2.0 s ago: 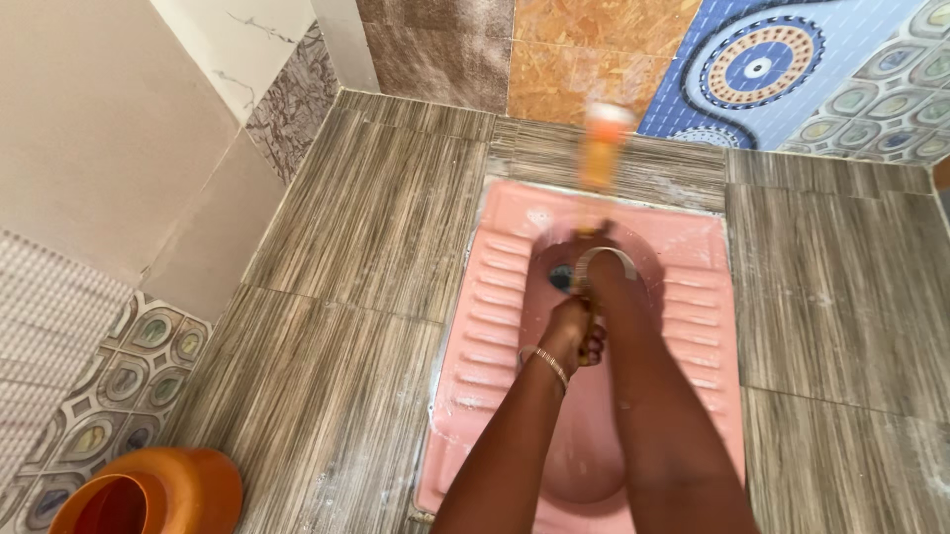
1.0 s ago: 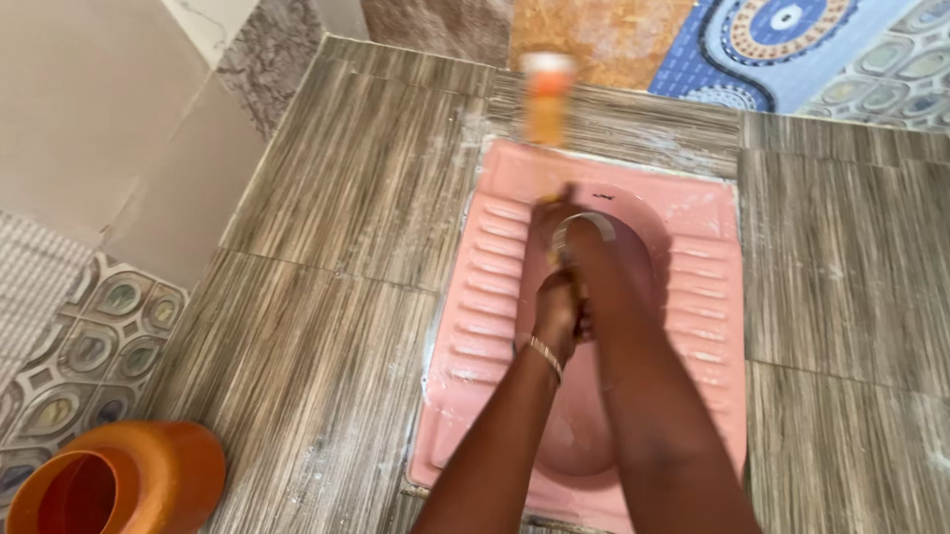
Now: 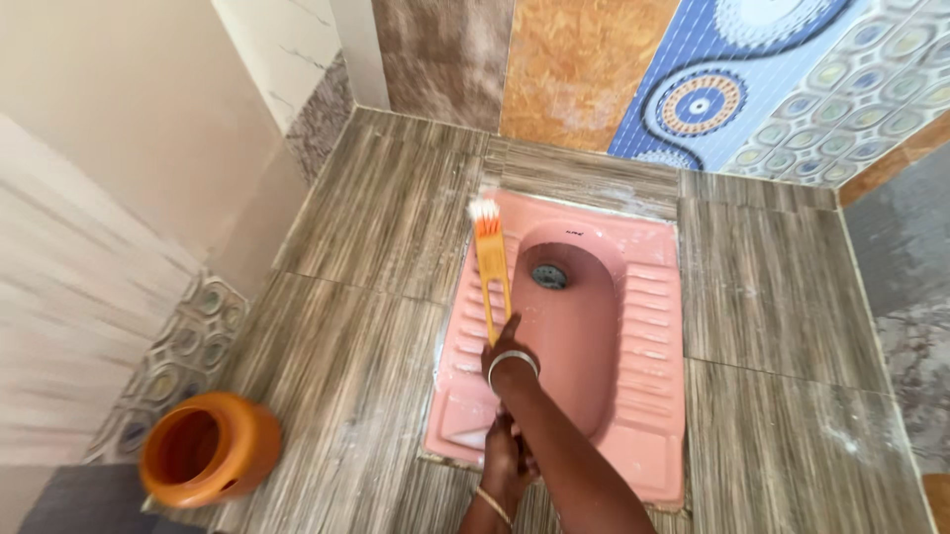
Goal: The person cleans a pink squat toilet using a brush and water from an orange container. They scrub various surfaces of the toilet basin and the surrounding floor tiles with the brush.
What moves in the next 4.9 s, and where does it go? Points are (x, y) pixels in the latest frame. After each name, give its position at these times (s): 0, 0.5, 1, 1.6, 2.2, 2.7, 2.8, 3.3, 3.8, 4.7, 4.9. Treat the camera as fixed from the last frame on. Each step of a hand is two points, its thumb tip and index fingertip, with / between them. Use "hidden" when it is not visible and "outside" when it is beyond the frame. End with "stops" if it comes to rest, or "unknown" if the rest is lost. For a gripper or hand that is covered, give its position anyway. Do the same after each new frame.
orange long-handled scrub brush: (497, 304) (483, 373) (490, 387) (491, 364) (497, 373) (494, 357) (484, 387) (500, 324) (502, 294) (503, 329) (504, 376)
left hand: (499, 404)/(525, 416) (482, 483)/(515, 492) (491, 513)/(524, 517) (481, 487)/(512, 499) (499, 493)/(529, 504) (501, 487)/(526, 495) (502, 507)/(527, 517) (495, 435)/(526, 452) (491, 403)/(518, 424) (500, 439)/(522, 457) (505, 491)/(531, 509)
right hand: (488, 346)/(525, 315) (470, 427)/(511, 392) (476, 435)/(520, 401) (474, 408)/(518, 380) (484, 414)/(524, 377) (480, 414)/(520, 375) (475, 442)/(513, 400) (484, 363)/(527, 332) (484, 337)/(525, 306) (487, 380)/(530, 346) (487, 427)/(530, 388)

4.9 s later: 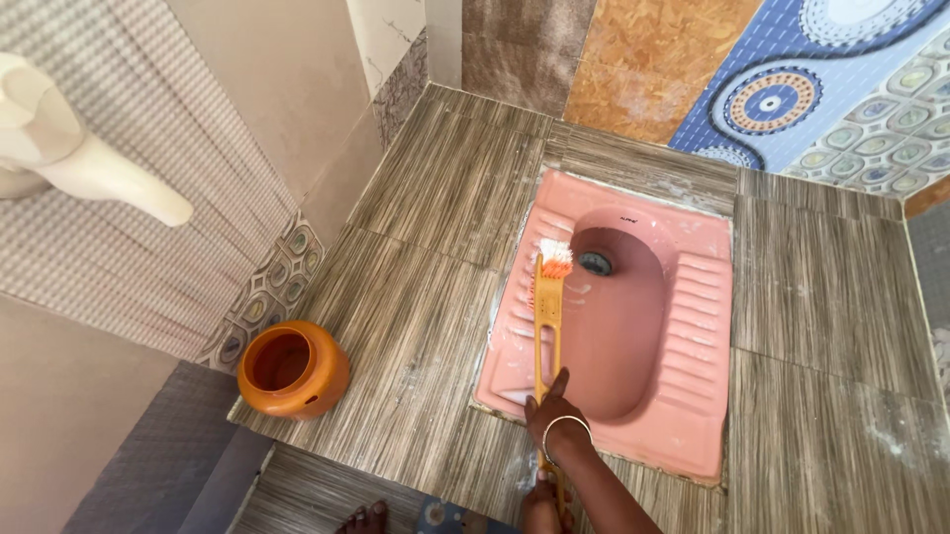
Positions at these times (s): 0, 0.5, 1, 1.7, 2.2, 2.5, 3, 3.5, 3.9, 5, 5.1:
orange long-handled scrub brush: (548, 353) (545, 312) (553, 290) (529, 304) (536, 346) (547, 303) (552, 279) (549, 323) (531, 342) (528, 280) (530, 279)
left hand: (538, 457)/(562, 477) (533, 412)/(557, 430) (533, 389)/(562, 411) (528, 406)/(553, 425) (530, 456)/(560, 477) (529, 377)/(536, 384) (541, 306)/(549, 321) (536, 360)/(533, 362) (524, 387)/(526, 384) (508, 312)/(515, 334) (512, 313)/(520, 331)
right hand: (530, 395)/(572, 366) (528, 353)/(567, 327) (534, 327)/(573, 305) (518, 344)/(555, 314) (523, 385)/(561, 353) (529, 336)/(565, 324) (556, 300)/(541, 329) (554, 352)/(538, 379) (543, 360)/(526, 390) (534, 303)/(519, 331) (539, 306)/(523, 334)

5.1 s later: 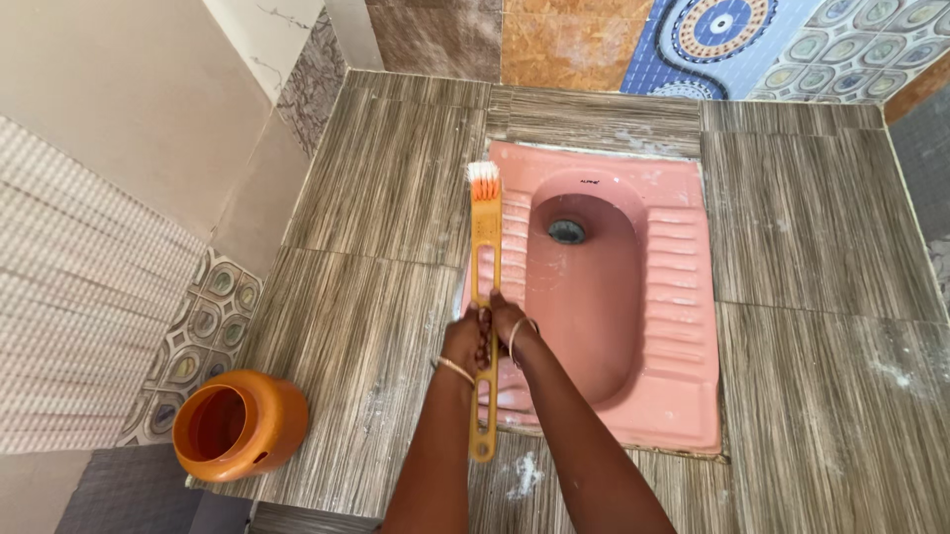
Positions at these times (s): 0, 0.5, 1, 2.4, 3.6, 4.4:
orange long-handled scrub brush: (485, 271) (508, 301) (500, 345) (582, 354) (682, 341) (682, 317)
left hand: (473, 310)/(484, 328) (499, 335)/(505, 353) (485, 385)/(498, 403) (563, 388)/(582, 407) (675, 387)/(694, 389) (671, 359)/(687, 373)
right hand: (498, 299)/(486, 332) (518, 323)/(507, 355) (511, 365)/(497, 400) (593, 384)/(579, 394) (687, 362)/(688, 375) (691, 334)/(690, 349)

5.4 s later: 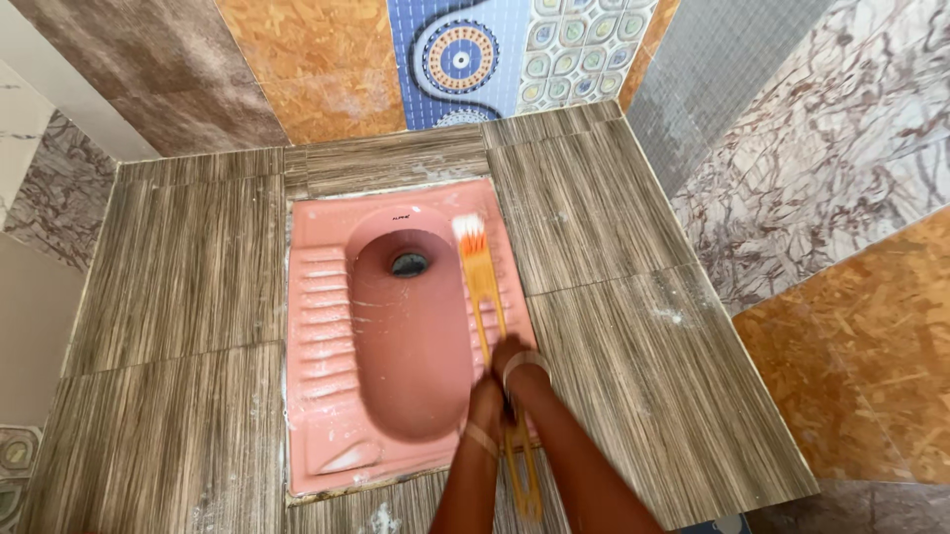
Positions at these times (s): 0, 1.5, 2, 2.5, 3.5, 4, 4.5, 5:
orange long-handled scrub brush: (490, 320) (507, 340) (519, 296) (511, 294) (499, 339) (501, 309) (523, 351) (514, 375)
left hand: (493, 370)/(507, 378) (498, 385)/(514, 389) (517, 339)/(533, 346) (525, 334)/(541, 342) (493, 387)/(513, 388) (498, 359)/(514, 371) (518, 407)/(537, 412) (515, 439)/(532, 438)
right hand: (501, 346)/(511, 357) (513, 364)/(524, 375) (532, 337)/(537, 339) (522, 327)/(528, 333) (507, 361)/(517, 370) (509, 344)/(516, 353) (532, 385)/(541, 394) (524, 405)/(532, 414)

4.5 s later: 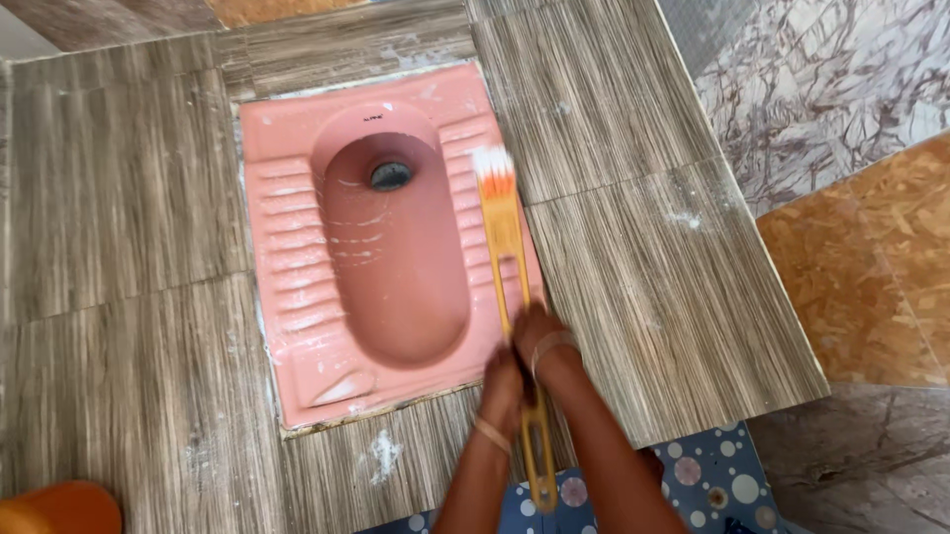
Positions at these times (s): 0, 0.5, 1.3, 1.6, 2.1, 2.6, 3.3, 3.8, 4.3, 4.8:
orange long-handled scrub brush: (511, 282) (501, 308) (487, 333) (493, 248) (503, 312) (493, 288) (490, 304) (353, 336) (285, 394) (281, 393)
left hand: (506, 340)/(527, 344) (504, 373)/(522, 371) (495, 396)/(513, 406) (497, 306)/(514, 309) (501, 378)/(525, 382) (489, 344)/(510, 356) (497, 402)/(518, 408) (380, 449)/(411, 447) (273, 454)/(279, 457) (70, 523)/outside
right hand: (520, 318)/(531, 325) (513, 339)/(521, 347) (502, 360)/(513, 369) (503, 274)/(511, 288) (514, 341)/(525, 355) (503, 312)/(515, 323) (496, 336)/(507, 340) (361, 401)/(387, 372) (316, 444)/(339, 427) (306, 475)/(336, 430)

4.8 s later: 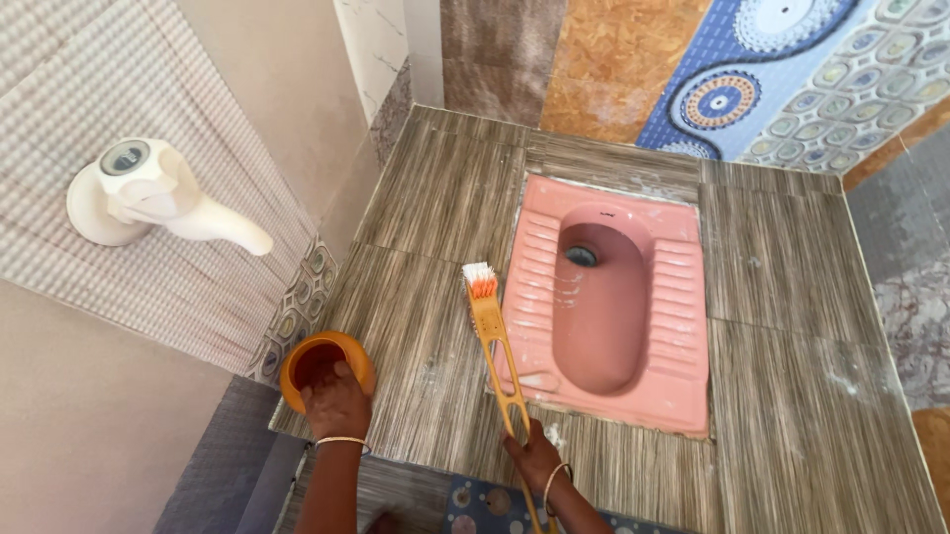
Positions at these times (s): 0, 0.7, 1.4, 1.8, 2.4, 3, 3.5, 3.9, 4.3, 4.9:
orange long-handled scrub brush: (502, 368) (461, 347) (445, 330) (480, 318) (470, 321) (470, 413) (491, 417) (504, 403) (520, 356) (471, 407)
round orange plastic pot: (327, 374) (327, 364) (335, 363) (333, 359) (346, 392) (383, 509) (407, 502) (411, 501) (410, 508) (401, 493)
left hand: (365, 379)/(337, 371) (357, 375)/(340, 351) (355, 371)/(336, 355) (363, 373)/(344, 351) (373, 398)/(357, 380) (410, 519)/(398, 485) (435, 518)/(424, 481) (433, 508)/(426, 483) (445, 516)/(427, 497) (422, 482)/(419, 476)
right hand: (501, 434)/(521, 417) (489, 418)/(504, 384) (464, 371)/(475, 334) (494, 359)/(505, 339) (494, 364)/(503, 332) (500, 450)/(503, 406) (526, 449)/(528, 415) (530, 435)/(536, 410) (536, 406)/(549, 382) (510, 438)/(514, 403)

